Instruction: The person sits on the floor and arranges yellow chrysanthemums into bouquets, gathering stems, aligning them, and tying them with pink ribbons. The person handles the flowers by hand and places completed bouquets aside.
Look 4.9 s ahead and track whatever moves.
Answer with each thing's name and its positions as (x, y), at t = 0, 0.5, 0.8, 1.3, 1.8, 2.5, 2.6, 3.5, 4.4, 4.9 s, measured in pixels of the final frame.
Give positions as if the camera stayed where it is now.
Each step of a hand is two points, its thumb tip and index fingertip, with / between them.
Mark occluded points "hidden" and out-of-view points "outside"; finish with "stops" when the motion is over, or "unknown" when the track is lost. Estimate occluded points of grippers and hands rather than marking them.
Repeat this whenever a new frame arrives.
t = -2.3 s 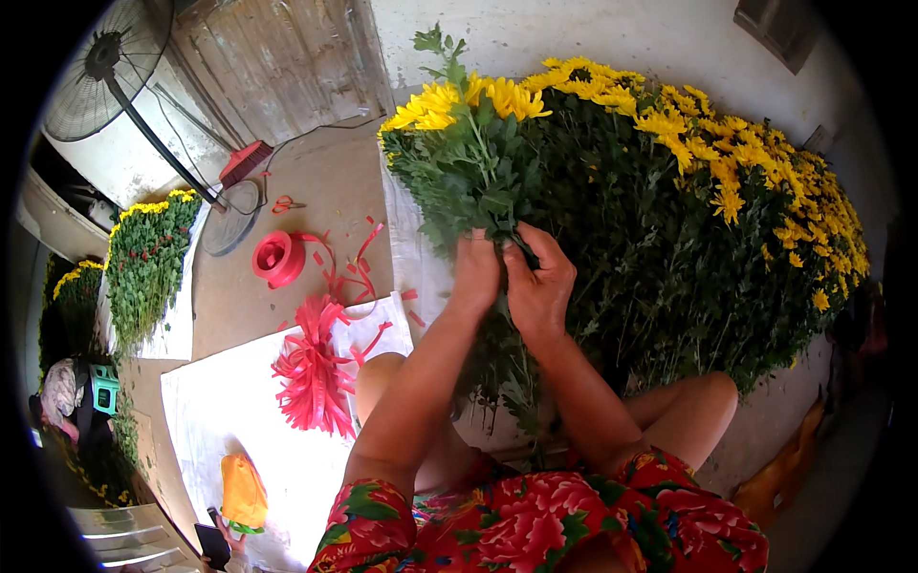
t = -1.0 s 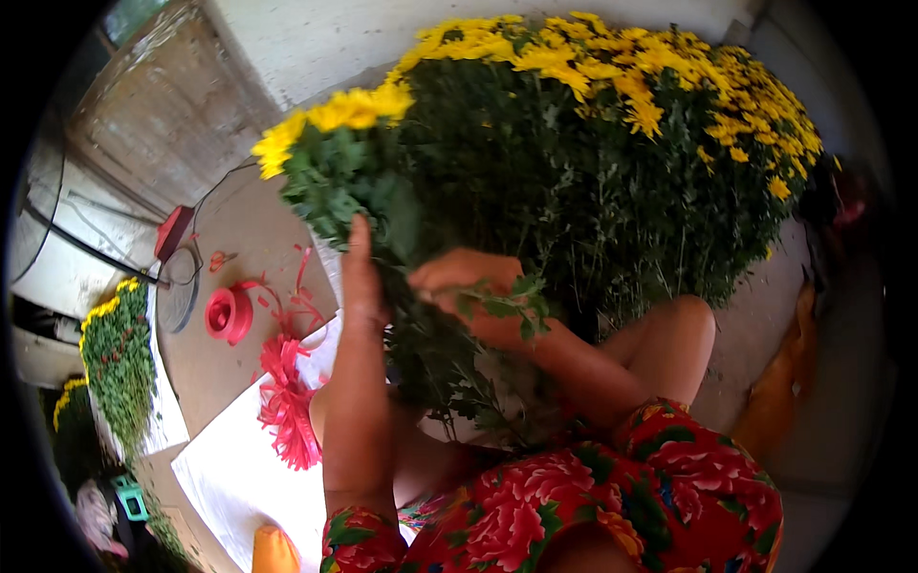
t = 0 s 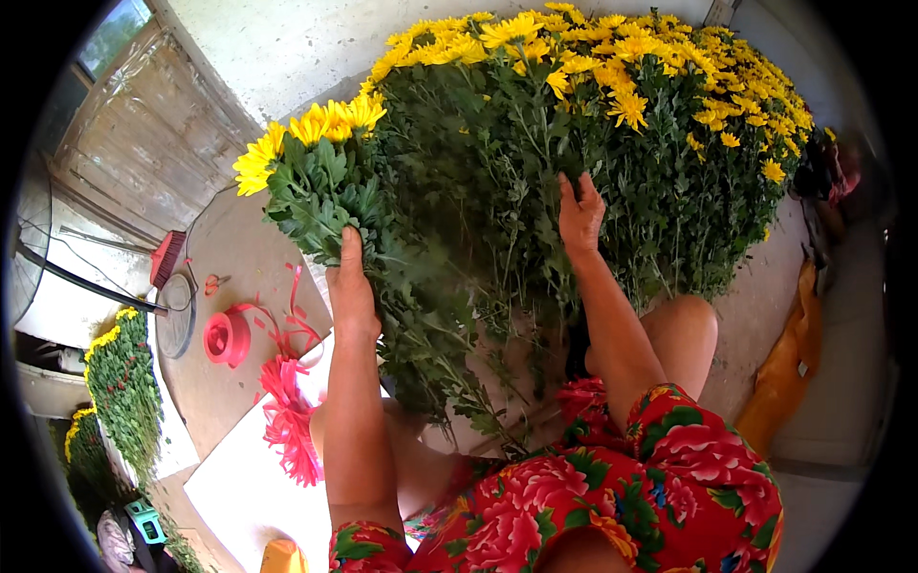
yellow chrysanthemum bouquet: (349, 229) (357, 235) (362, 234) (369, 223) (334, 232) (371, 225) (371, 219) (375, 226) (535, 345) (560, 359)
left hand: (346, 228)/(361, 228) (360, 226)/(369, 231) (366, 225)/(376, 232) (387, 246)/(381, 227) (371, 243)/(340, 224) (415, 240)/(389, 220) (412, 242)/(387, 221) (434, 269)/(420, 241) (577, 348)/(582, 322) (549, 396)/(555, 312)
right hand: (562, 180)/(566, 175) (541, 190)/(535, 185) (487, 239)/(490, 207) (439, 290)/(424, 243) (500, 204)/(501, 205) (532, 198)/(543, 173) (521, 214)/(529, 185) (456, 294)/(443, 265) (613, 340)/(610, 286) (603, 359)/(589, 322)

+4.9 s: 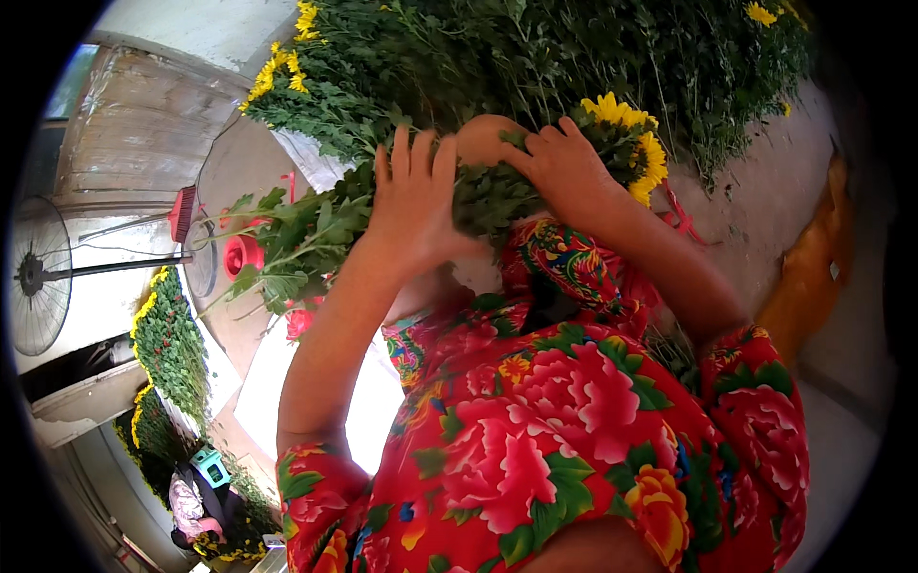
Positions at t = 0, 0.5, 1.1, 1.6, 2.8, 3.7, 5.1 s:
yellow chrysanthemum bouquet: (488, 193) (505, 180) (527, 178) (523, 177) (506, 202) (524, 184) (485, 144)
pink ribbon strip: hidden hidden (681, 206) (681, 206) (681, 206) (681, 206) (609, 245)
bundle of pink ribbons: (677, 222) (677, 222) (677, 222) (669, 236) (675, 223) (637, 261) (637, 261)
left hand: (475, 232)/(452, 139) (449, 234)/(433, 201) (445, 232)/(441, 195) (448, 232)/(444, 205) (431, 250)/(425, 204) (444, 245)/(441, 208) (469, 234)/(472, 190)
right hand: (544, 193)/(510, 150) (632, 171)/(629, 122) (668, 245)/(670, 252) (631, 223)/(639, 230) (611, 239)/(610, 218) (643, 222)/(649, 208) (504, 216)/(500, 181)

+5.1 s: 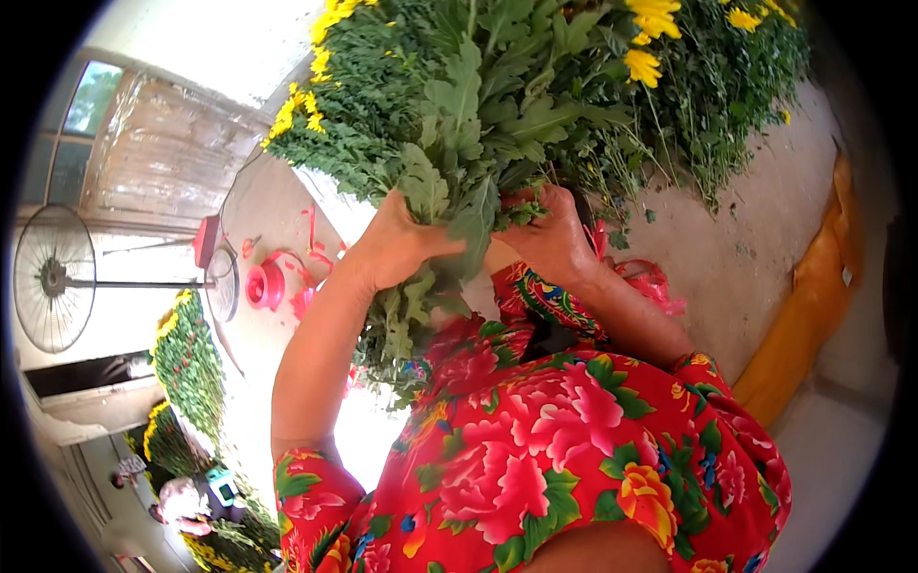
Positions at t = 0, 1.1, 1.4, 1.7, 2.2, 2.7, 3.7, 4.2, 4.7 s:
yellow chrysanthemum bouquet: (466, 150) (348, 177) (366, 180) (449, 182) (471, 220) (471, 234) stops
pink ribbon strip: (595, 233) (429, 219) (494, 150) (566, 228) (511, 239) (456, 251) (459, 254) (432, 229) (431, 230)
left hand: (458, 241)/(461, 201) (380, 230)/(378, 205) (402, 245)/(402, 217) (453, 251)/(445, 228) (479, 248)/(456, 229) (438, 236)/(426, 232) (458, 232)/(462, 229) (445, 228)/(448, 231) (444, 229)/(441, 233)
right hand: (495, 227)/(489, 192) (476, 225)/(464, 204) (527, 166)/(536, 167) (486, 228)/(484, 216) (456, 254)/(471, 246) (447, 220)/(461, 220) (426, 188)/(423, 185) (472, 208)/(462, 205) (460, 220)/(456, 216)

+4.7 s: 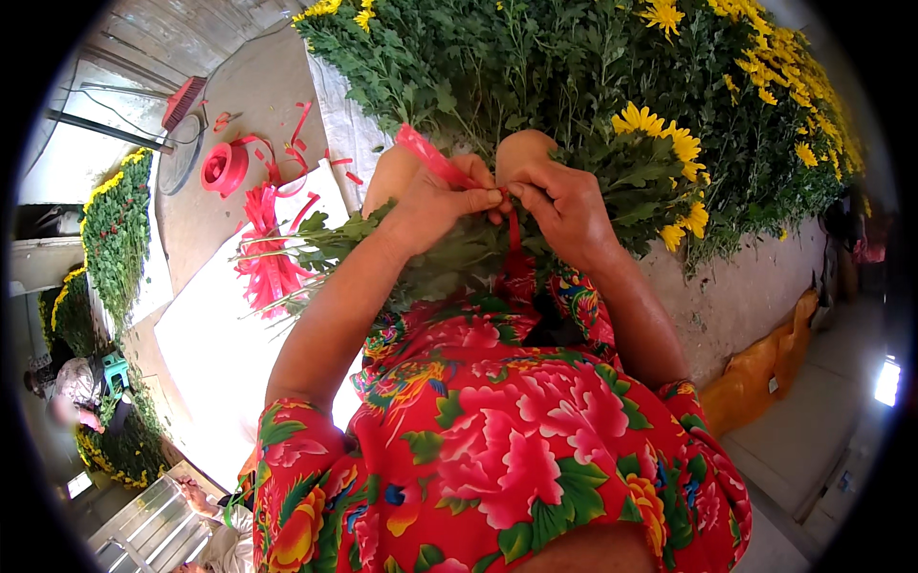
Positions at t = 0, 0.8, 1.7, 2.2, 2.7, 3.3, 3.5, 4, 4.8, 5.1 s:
yellow chrysanthemum bouquet: (531, 222) (531, 222) (531, 222) (531, 222) (531, 222) (510, 209) (492, 215) (496, 195) (764, 240) (754, 381)
pink ribbon strip: (495, 193) (505, 209) (503, 210) (529, 197) (516, 211) hidden hidden hidden (751, 220) (756, 375)
left hand: (498, 196)/(489, 197) (488, 196)/(482, 191) (461, 190)/(454, 188) (523, 203)/(527, 204) (501, 188)/(492, 189) (508, 203)/(508, 192) (513, 199)/(512, 183) (517, 243)/(514, 213) (694, 284)/(704, 211) (655, 222)/(688, 194)
right hand: (520, 195)/(517, 190) (520, 196)/(509, 182) (546, 257)/(547, 251) (540, 199)/(544, 192) (541, 224)/(543, 217) (523, 189)/(513, 172) (538, 186)/(523, 169) (529, 159)/(517, 148) (636, 248)/(662, 209) (717, 348)/(719, 358)

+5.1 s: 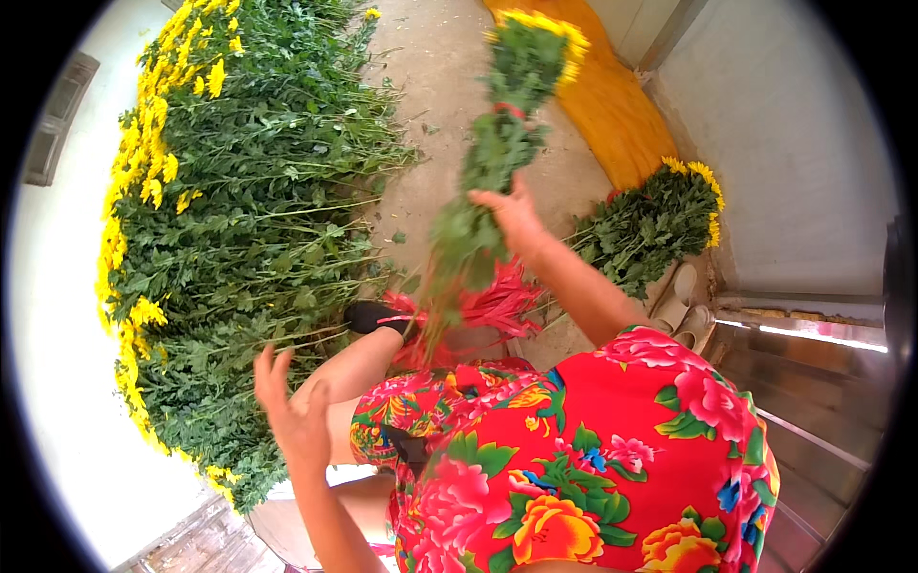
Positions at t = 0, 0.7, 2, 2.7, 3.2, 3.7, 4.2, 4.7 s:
yellow chrysanthemum bouquet: (505, 136) (594, 245) hidden hidden hidden hidden hidden hidden
yellow chrysanthemum bouquet: hidden hidden (177, 249) (191, 251) (153, 333) (206, 499) (234, 541) (223, 523)
left hand: (316, 390)/(283, 356) (267, 494)/(255, 492) (282, 492)/(276, 484) (280, 488)/(272, 480) (262, 492)/(255, 482) (215, 522)/(212, 502) (229, 539)/(224, 531) (230, 527)/(226, 515)
right hand: (470, 197)/(492, 168) (418, 231)/(423, 202) (229, 265)/(230, 240) (229, 265)/(234, 246) (192, 328)/(175, 316) (219, 475)/(201, 476) (259, 526)/(238, 513) (222, 492)/(217, 486)

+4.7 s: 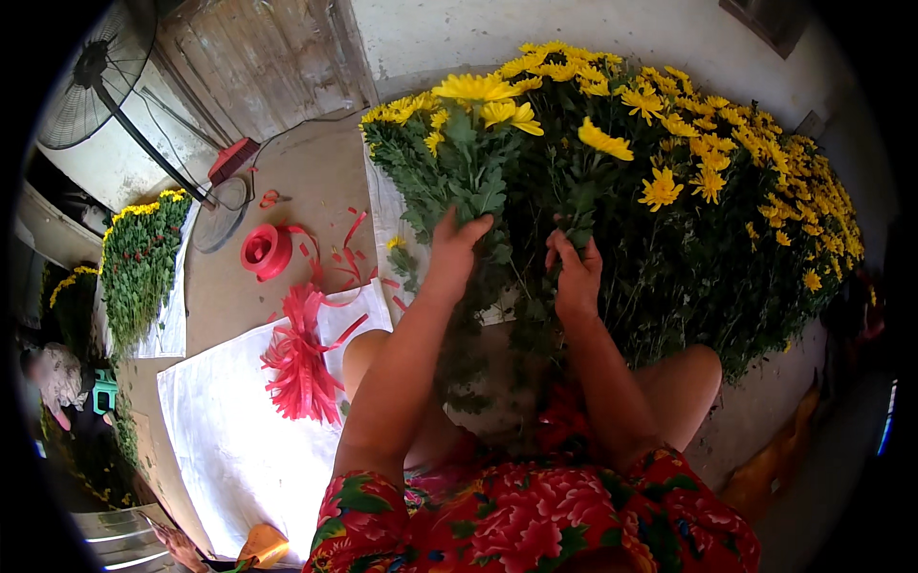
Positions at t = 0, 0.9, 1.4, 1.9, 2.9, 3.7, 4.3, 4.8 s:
yellow chrysanthemum bouquet: (473, 193) (453, 201) (492, 209) (498, 213) (509, 211) (488, 213) (473, 213) (479, 219)
left hand: (486, 217)/(483, 202) (477, 210)/(489, 207) (500, 235)/(502, 223) (510, 243)/(484, 212) (496, 229)/(489, 219) (509, 249)/(501, 224) (495, 241)/(492, 229) (491, 247)/(487, 236)
right hand: (555, 237)/(551, 222) (552, 221)/(562, 206) (526, 219)/(536, 194) (515, 232)/(527, 200) (528, 224)/(541, 206) (514, 219)/(527, 207) (539, 204)/(543, 190) (503, 210)/(498, 205)

